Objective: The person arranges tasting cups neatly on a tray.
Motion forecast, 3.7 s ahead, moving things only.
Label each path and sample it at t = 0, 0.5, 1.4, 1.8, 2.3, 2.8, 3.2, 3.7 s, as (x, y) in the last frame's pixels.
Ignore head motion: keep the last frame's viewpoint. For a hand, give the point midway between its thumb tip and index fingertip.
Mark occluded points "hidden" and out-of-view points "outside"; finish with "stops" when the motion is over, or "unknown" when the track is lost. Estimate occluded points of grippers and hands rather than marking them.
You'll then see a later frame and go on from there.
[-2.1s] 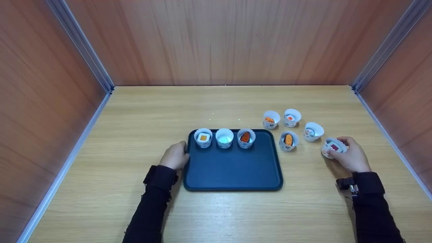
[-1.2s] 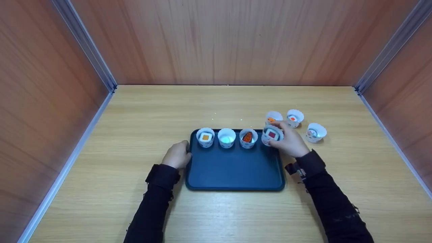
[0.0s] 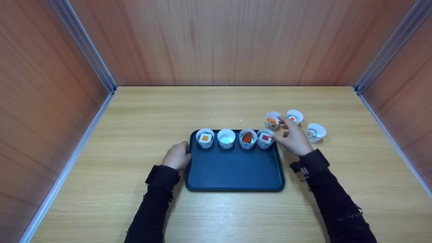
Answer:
paper cup with orange oblong sushi: (291, 141) (291, 141) (289, 139) (274, 134) (229, 147) (204, 161) stops
right hand: (272, 126) (289, 132) (285, 136) (269, 132) (223, 145) (199, 161) (198, 162) (212, 144)

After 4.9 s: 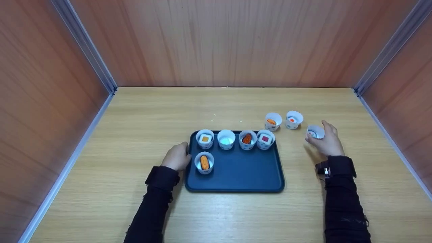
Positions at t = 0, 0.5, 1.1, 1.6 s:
paper cup with pink and white sushi: (315, 134) (311, 134) (303, 129) (259, 139)
right hand: (313, 129) (309, 132) (301, 126) (255, 137)

